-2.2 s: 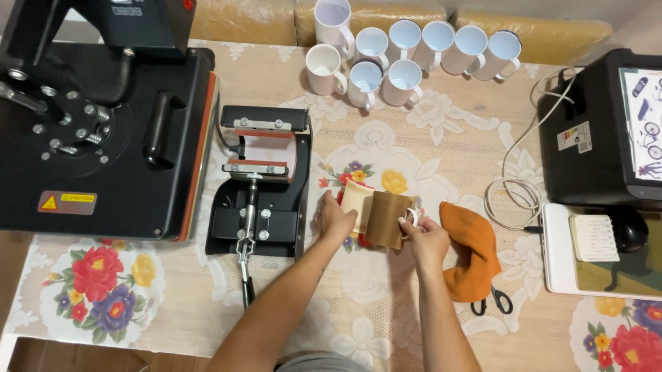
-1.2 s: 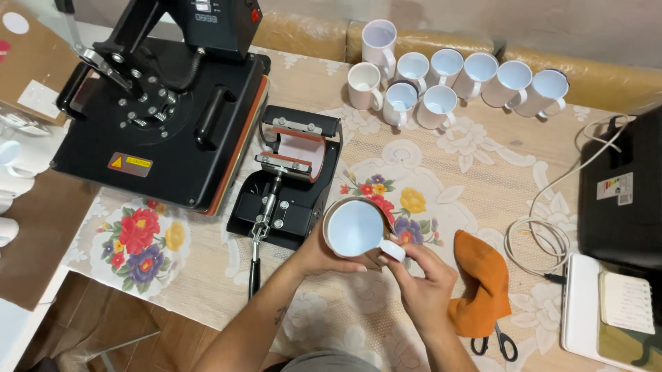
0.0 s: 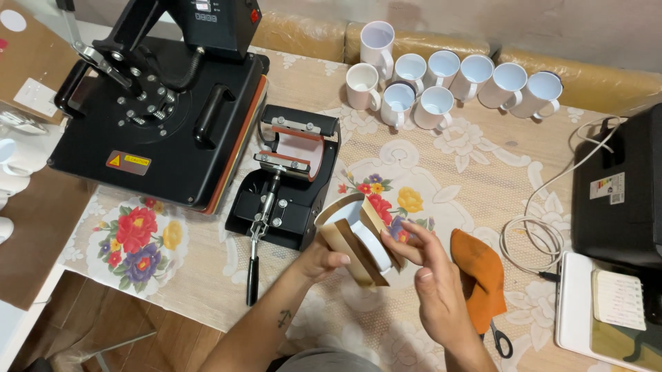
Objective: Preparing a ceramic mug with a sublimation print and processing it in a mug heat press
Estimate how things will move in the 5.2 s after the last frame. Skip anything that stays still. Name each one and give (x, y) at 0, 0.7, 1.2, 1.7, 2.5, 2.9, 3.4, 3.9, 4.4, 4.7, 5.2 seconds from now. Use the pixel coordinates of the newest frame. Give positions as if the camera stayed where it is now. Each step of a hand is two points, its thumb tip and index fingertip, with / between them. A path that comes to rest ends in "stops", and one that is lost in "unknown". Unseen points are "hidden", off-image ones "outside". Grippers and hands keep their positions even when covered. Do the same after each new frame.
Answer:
white ceramic mug: (357, 238) (388, 235) (354, 205) (354, 168) (351, 174) (305, 243) (313, 202) (299, 195) (299, 194) (296, 192) (285, 202)
brown protective wrap sheet: (349, 248) (380, 244) (354, 219) (351, 176) (350, 167) (312, 205) (318, 231) (296, 212) (299, 214) (298, 213) (309, 200)
left hand: (349, 257)/(368, 226) (382, 256)/(395, 220) (348, 234)/(329, 180) (257, 282)/(268, 279) (252, 266)/(258, 254) (301, 184)/(302, 138) (282, 241)/(323, 175) (294, 224)/(319, 180) (293, 224)/(312, 174) (290, 227)/(312, 176) (286, 240)/(292, 172)
right hand: (421, 273)/(402, 226) (399, 266)/(414, 248) (376, 224)/(386, 209) (362, 173)/(371, 166) (365, 188)/(365, 173) (346, 250)/(339, 219) (348, 233)/(361, 211) (306, 227)/(321, 211) (313, 224)/(324, 207) (311, 225)/(319, 215) (304, 238)/(312, 230)

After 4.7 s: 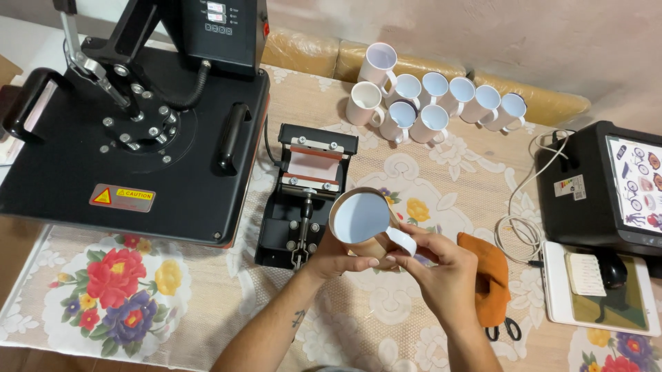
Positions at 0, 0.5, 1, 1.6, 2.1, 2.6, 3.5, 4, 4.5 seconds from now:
white ceramic mug: (366, 223) (361, 236) (363, 237) (380, 189) (360, 183) (358, 184) (315, 170) (314, 165) (317, 163)
brown protective wrap sheet: (372, 245) (389, 231) (391, 227) (381, 201) (359, 193) (360, 194) (317, 178) (314, 170) (317, 166)
black-handled mug press lever: (291, 326) (291, 326) (291, 326) (294, 314) (297, 304) (298, 306) (290, 329) (297, 297) (311, 208)
left hand: (372, 261)/(373, 205) (369, 275)/(360, 202) (373, 274)/(365, 203) (317, 285)/(321, 274) (293, 326)/(304, 319) (291, 323)/(304, 319) (286, 336)/(297, 322) (307, 315)/(307, 274) (319, 218)/(308, 217)
right hand: (391, 256)/(398, 244) (392, 271)/(402, 262) (389, 268)/(401, 260) (398, 200)/(404, 202) (372, 188)/(372, 182) (368, 188)/(371, 183) (324, 166)/(333, 164) (330, 159)/(318, 150) (378, 212)/(386, 200)

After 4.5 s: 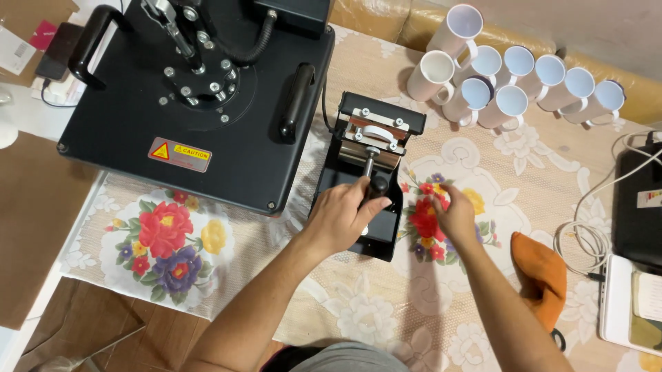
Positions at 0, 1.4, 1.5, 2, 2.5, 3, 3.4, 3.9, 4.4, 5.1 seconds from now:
orange cloth mitt: (541, 277) (541, 277) (541, 277) (541, 277) (594, 316) outside (589, 314) (582, 306) stops
small piece of clear tape: hidden hidden hidden hidden hidden hidden hidden (408, 299) (413, 299) (468, 292)
left hand: (386, 203)/(369, 199) (337, 14)/outside (352, 21)/outside (360, 245)/(360, 227) (407, 308)/(409, 299) (527, 350)/(511, 289) (414, 293)/(419, 285) (401, 300)/(402, 296) (415, 298)/(409, 292) (472, 293)/(462, 285)
right hand: (429, 198)/(439, 186) (426, 219)/(440, 201) (425, 218)/(440, 201) (435, 223)/(448, 211) (533, 267)/(555, 257) (580, 288)/(583, 277) (529, 248)/(565, 228) (416, 307)/(410, 291) (418, 306)/(410, 287) (461, 309)/(468, 282)

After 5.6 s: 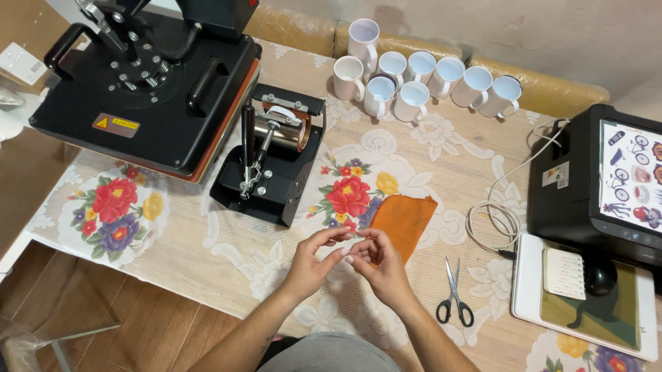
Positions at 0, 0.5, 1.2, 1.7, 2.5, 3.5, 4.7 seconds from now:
small piece of clear tape: (350, 246) (353, 242) (358, 248) (361, 247) (360, 249) (361, 240) (364, 255)
left hand: (349, 248)/(352, 232) (354, 246)/(354, 235) (355, 253)/(355, 252) (358, 251)/(356, 249) (360, 254)/(351, 237) (360, 242)/(358, 229) (360, 254)/(362, 251)
right hand: (346, 259)/(358, 234) (354, 250)/(363, 230) (365, 245)/(362, 243) (365, 247)/(361, 246) (366, 256)/(363, 252) (363, 249)/(363, 239) (368, 254)/(358, 267)

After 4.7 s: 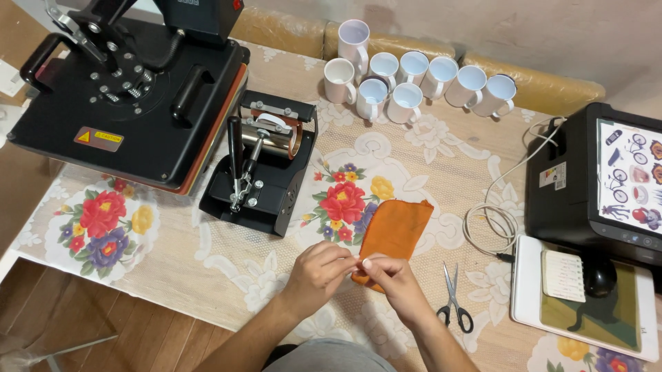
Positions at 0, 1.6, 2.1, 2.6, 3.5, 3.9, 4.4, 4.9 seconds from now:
orange cloth mitt: (394, 236) (394, 236) (394, 236) (394, 236) (384, 230) (340, 212) (224, 207) (235, 210)
black-handled mug press lever: (235, 145) (235, 145) (235, 145) (235, 145) (235, 145) (235, 145) (236, 137) (263, 133)
small piece of clear tape: (360, 263) (362, 263) (368, 257) (360, 262) (278, 265) (233, 243) hidden hidden
left hand: (355, 263)/(357, 260) (353, 262)/(362, 263) (365, 255)/(369, 258) (357, 259)/(362, 262) (274, 265)/(278, 268) (233, 242)/(236, 241) (228, 146)/(213, 126) (266, 126)/(260, 119)
right hand: (364, 262)/(354, 275) (394, 271)/(394, 266) unknown

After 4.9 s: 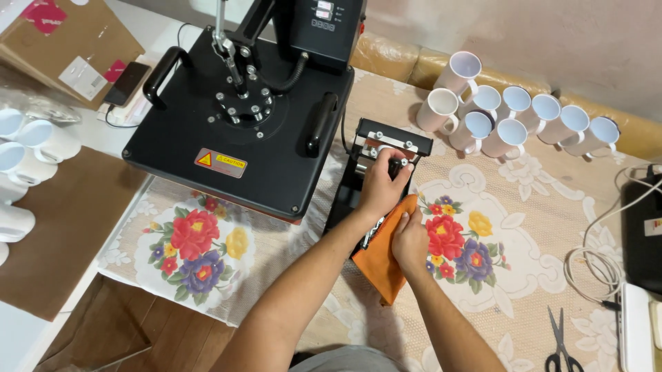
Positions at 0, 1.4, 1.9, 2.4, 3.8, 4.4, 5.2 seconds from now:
orange cloth mitt: (383, 253) (382, 253) (387, 280) (384, 255) stops
black-handled mug press lever: (393, 168) (389, 169) (383, 185) (383, 185) (387, 176) stops
left hand: (411, 165)/(402, 157) (405, 166)/(397, 167) (463, 223)/(439, 179) outside (396, 170)/(393, 183) stops

